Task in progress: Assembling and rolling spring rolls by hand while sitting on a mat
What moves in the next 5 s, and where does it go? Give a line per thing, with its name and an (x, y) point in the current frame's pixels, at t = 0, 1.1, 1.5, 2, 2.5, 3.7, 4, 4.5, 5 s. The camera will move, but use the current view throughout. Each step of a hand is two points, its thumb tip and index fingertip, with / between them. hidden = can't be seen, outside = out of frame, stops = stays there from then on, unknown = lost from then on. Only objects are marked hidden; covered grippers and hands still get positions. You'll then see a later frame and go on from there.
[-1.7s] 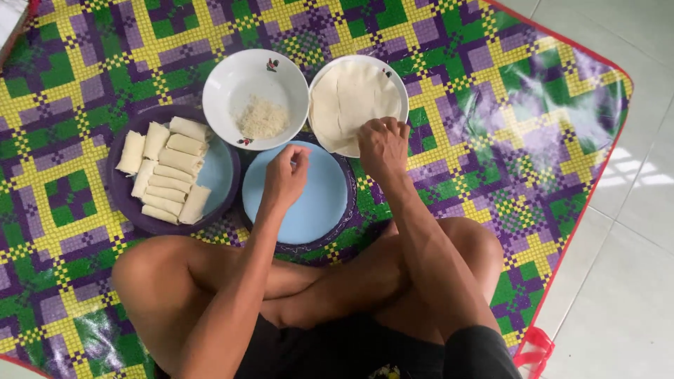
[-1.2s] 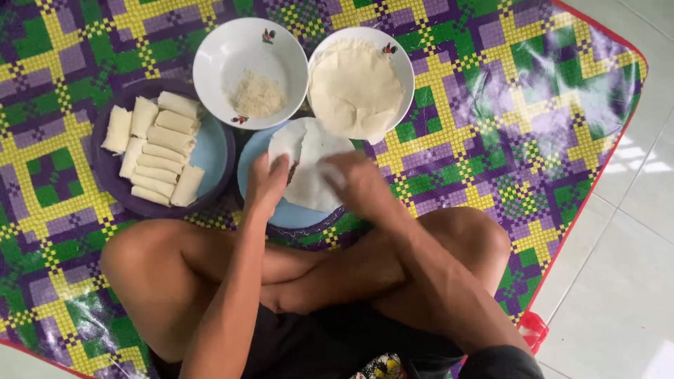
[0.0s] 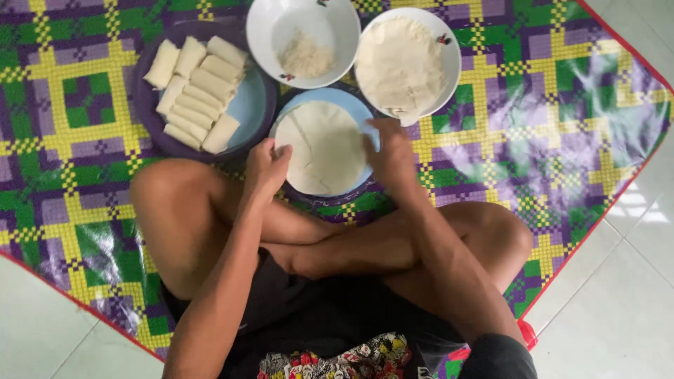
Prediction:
torn round spring roll wrapper: (320, 147) (339, 115) (290, 106) (325, 132) (327, 149) (326, 146) (325, 144) stops
left hand: (288, 145)/(285, 152) (314, 75)/(303, 83) (239, 83)/(244, 80) (301, 90)/(302, 81) (307, 122)/(295, 138) (286, 151)/(286, 138) (283, 142)/(277, 128) (300, 130)/(271, 105) (294, 120)/(282, 88)
right hand: (366, 138)/(366, 123) (381, 118)/(380, 115) (343, 101)/(337, 99) (372, 130)/(370, 125) (368, 140)/(368, 131) (368, 143)/(373, 138) (364, 143)/(369, 139) (354, 173)/(356, 175) (344, 171)/(341, 182)

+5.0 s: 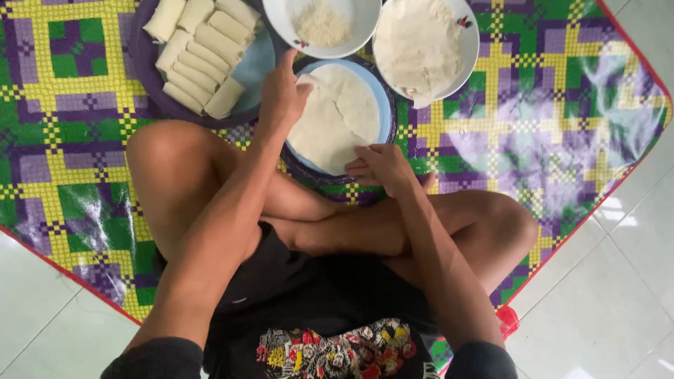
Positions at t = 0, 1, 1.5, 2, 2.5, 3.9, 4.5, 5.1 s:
torn round spring roll wrapper: (333, 118) (336, 121) (335, 126) (336, 131) (337, 135) (338, 110) (347, 114) (344, 126)
left hand: (307, 88)/(296, 51) (317, 86)/(313, 83) (315, 98)/(310, 83) (317, 102)/(313, 93) (305, 111)/(300, 114) (288, 92)/(286, 90) (298, 107)/(291, 88) (300, 105)/(295, 91)
right hand: (358, 149)/(353, 159) (373, 124)/(379, 117) (372, 131)/(375, 127) (370, 142)/(391, 133) (379, 137)/(385, 139) (388, 109)/(383, 113) (389, 111)/(384, 116) (403, 90)/(404, 91)

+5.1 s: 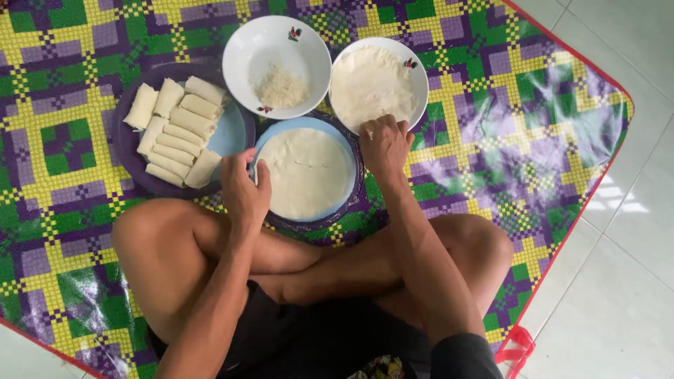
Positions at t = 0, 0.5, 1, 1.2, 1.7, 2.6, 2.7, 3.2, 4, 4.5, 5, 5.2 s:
round spring roll wrapper: (372, 87) (364, 97) (311, 167) (307, 166) (299, 154) (302, 158) (302, 169) (301, 166) (310, 178) stops
thin round spring roll wrapper: hidden hidden (371, 84) (371, 84) (371, 84) (371, 84) (371, 84) (371, 84) (371, 84) (377, 93) (341, 149) (321, 143)
left hand: (263, 163)/(257, 152) (266, 168)/(265, 153) (275, 163)/(266, 153) (268, 161)/(267, 156) (241, 155)/(250, 150) (245, 149)/(250, 147) (260, 156)/(257, 150) (265, 164)/(254, 148) (273, 157)/(268, 145) (271, 164)/(268, 148) (339, 157)/(337, 138) (316, 148)/(311, 153)
right hand: (362, 129)/(364, 129) (373, 114)/(369, 112) (351, 157)/(348, 154) (345, 167)/(352, 159) (351, 146)/(345, 138) (356, 135)/(348, 133) (338, 156)/(341, 142) (342, 158)/(343, 139) (345, 116)/(345, 119) (403, 72)/(397, 76) (379, 104)/(370, 105) (344, 123)/(340, 116)

